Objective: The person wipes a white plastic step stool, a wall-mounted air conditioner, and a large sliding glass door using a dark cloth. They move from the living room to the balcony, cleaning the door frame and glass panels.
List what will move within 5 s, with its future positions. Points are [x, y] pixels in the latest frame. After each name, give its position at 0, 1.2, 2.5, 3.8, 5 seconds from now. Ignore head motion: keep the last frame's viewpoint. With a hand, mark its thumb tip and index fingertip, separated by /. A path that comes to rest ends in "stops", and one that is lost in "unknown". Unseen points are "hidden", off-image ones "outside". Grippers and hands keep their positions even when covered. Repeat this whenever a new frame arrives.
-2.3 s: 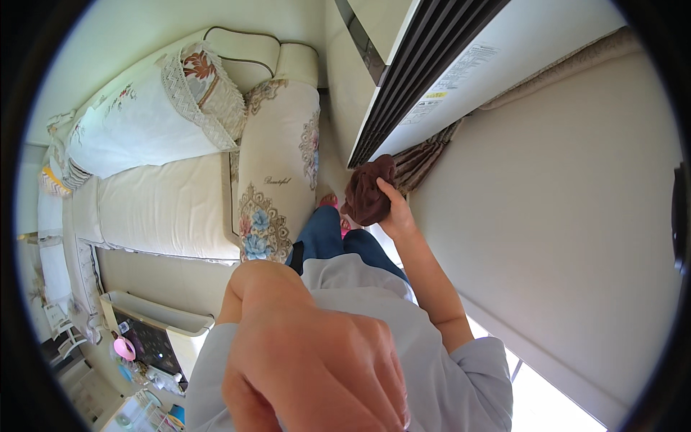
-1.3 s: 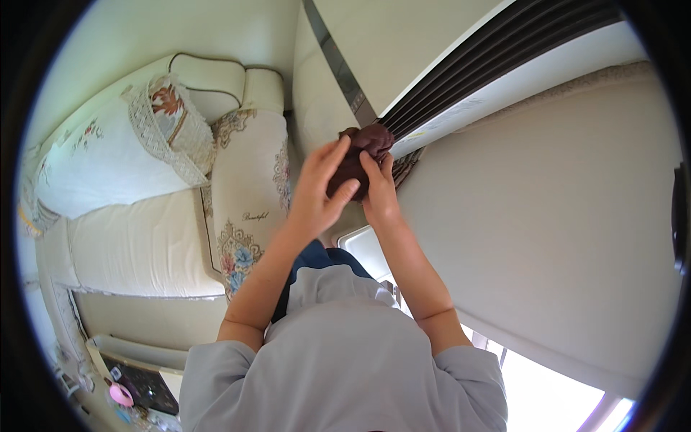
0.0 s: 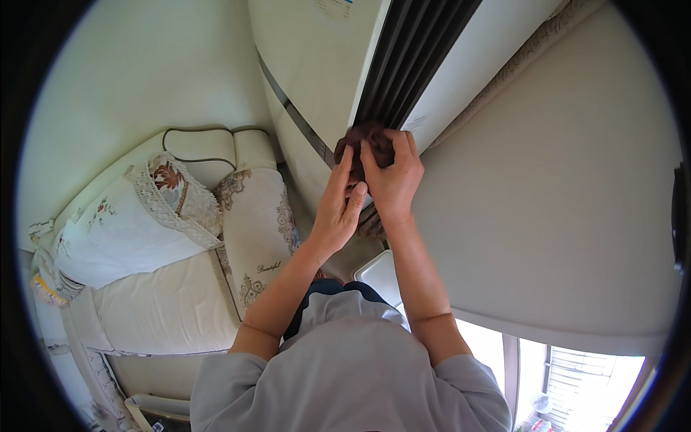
dark brown cloth: [365, 151] [383, 122] [389, 124] [348, 190] [315, 169]
left hand: [362, 183]/[347, 145] [384, 175]/[359, 122] [385, 167]/[367, 123] [354, 208]/[336, 184] [324, 177]/[310, 166]
right hand: [366, 140]/[383, 133] [392, 111]/[407, 105] [400, 113]/[416, 110] [355, 187]/[358, 179] [339, 203]/[350, 172]

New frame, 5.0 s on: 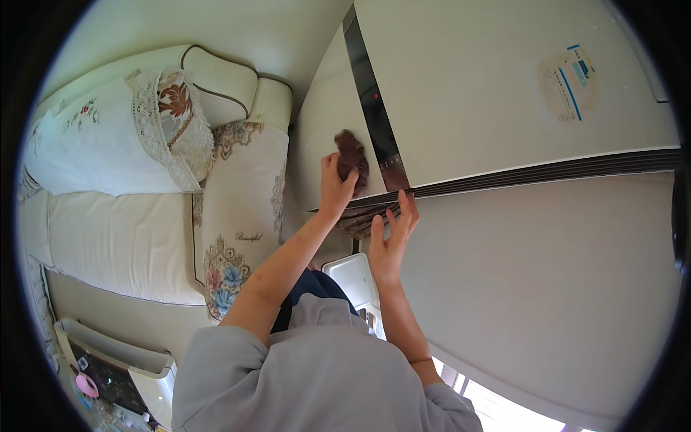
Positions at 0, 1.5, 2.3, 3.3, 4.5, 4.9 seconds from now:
dark brown cloth: [351, 161] [326, 187] [315, 115] [376, 301] [441, 365] [498, 366]
left hand: [357, 173]/[346, 155] [329, 197]/[315, 180] [322, 121]/[312, 108] [384, 302]/[385, 291] [444, 365]/[447, 360] [493, 370]/[505, 361]
right hand: [380, 217]/[405, 192] [329, 226]/[335, 214] [329, 224]/[335, 214] [371, 315]/[369, 313] [487, 383]/[473, 405] [481, 391]/[478, 400]

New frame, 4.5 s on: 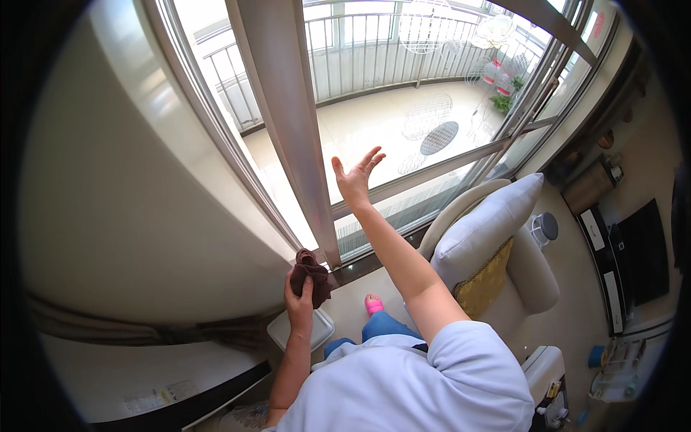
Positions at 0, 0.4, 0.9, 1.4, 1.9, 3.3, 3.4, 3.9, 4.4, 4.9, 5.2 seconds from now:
dark brown cloth: [310, 278] [274, 197] [316, 207] [326, 203] [344, 193] [390, 161] [384, 159] [383, 155] [354, 181] [368, 177] [374, 175]
silver-framed sliding glass door: [416, 103] [416, 103] [402, 134] [407, 123] [425, 127] [505, 173] [507, 177] [460, 162] [466, 185] [457, 201] [450, 210]
left hand: [308, 277]/[302, 268] [284, 202]/[264, 186] [320, 210]/[306, 190] [329, 207]/[322, 189] [346, 204]/[343, 186] [388, 161]/[409, 166] [382, 159]/[402, 165] [378, 154]/[403, 159] [348, 182]/[368, 190] [366, 177]/[383, 186] [371, 174]/[388, 185]
right hand: [330, 158]/[380, 148] [341, 171]/[365, 153] [337, 184]/[351, 161] [353, 190]/[360, 171] [373, 194]/[380, 183] [420, 217]/[427, 222] [409, 231]/[416, 233] [338, 147]/[347, 149] [344, 193]/[353, 194] [313, 214]/[318, 209] [296, 218]/[300, 213]

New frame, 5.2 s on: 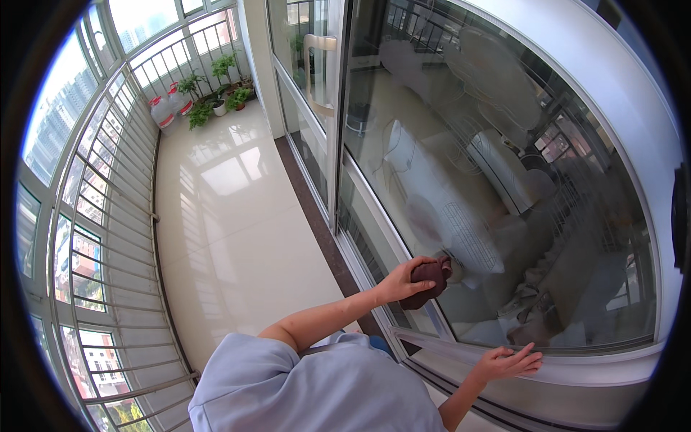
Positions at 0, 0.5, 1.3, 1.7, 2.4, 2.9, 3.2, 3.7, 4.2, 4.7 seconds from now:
dark brown cloth: [425, 282] [411, 275] [408, 260] [426, 272] [482, 310] hidden hidden hidden hidden outside
silver-framed sliding glass door: [502, 189] [504, 199] [501, 202] [512, 212] [519, 200] stops
left hand: [435, 285]/[436, 262] [420, 277]/[422, 257] [413, 259]/[416, 241] [430, 273]/[435, 253] [482, 317]/[493, 287] [565, 316]/[607, 256] [598, 199]/[608, 130] [586, 204]/[609, 146] [518, 133]/[527, 76] [395, 96]/[394, 68]
right hand: [516, 352]/[535, 343] [525, 370]/[544, 360] [517, 378]/[537, 372] [517, 382]/[537, 375] [502, 371]/[526, 370] unknown

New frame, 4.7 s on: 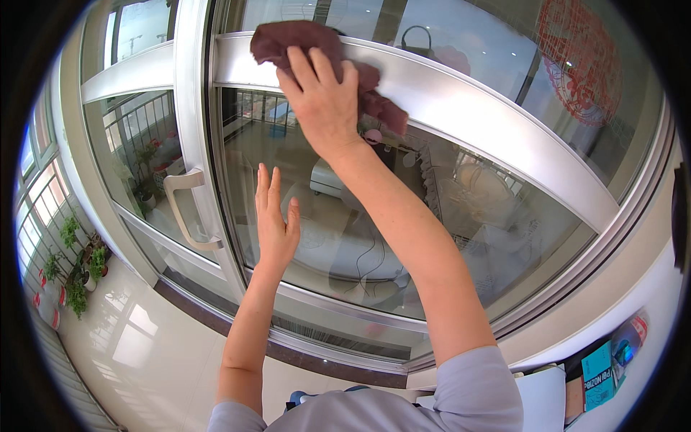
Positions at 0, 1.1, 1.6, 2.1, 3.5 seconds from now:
dark brown cloth: [318, 67] [538, 273] [318, 229] [373, 291] [214, 219]
left hand: [293, 198]/[276, 169] [387, 274]/[388, 244] [283, 294]/[282, 272] [302, 308]/[311, 291] [199, 265]/[193, 239]
right hand: [302, 97]/[291, 79] [520, 268]/[538, 265] [306, 243]/[297, 236] [372, 301]/[370, 291] [224, 241]/[214, 232]

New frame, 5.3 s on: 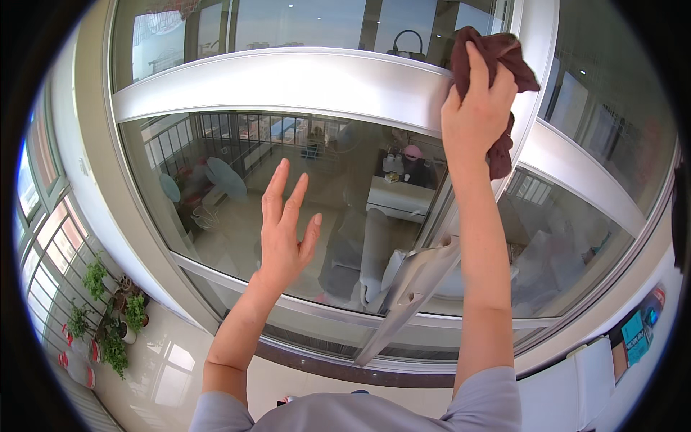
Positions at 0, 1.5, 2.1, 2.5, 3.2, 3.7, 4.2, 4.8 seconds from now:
dark brown cloth: [491, 81] outside [158, 68] [117, 118] [415, 169] [322, 192] [179, 165] [165, 223]
left hand: [307, 206]/[301, 168] [203, 129]/[194, 99] [153, 165]/[145, 141] [128, 185]/[125, 169] [210, 207]/[210, 181] [204, 222]/[201, 196] [155, 242]/[150, 225] [149, 258]/[146, 243]
right hand: [441, 85]/[441, 51] outside [153, 63]/[141, 54] [120, 122]/[118, 117] [407, 184]/[411, 139] [298, 198]/[304, 174] [170, 185]/[166, 178] [166, 232]/[162, 227]

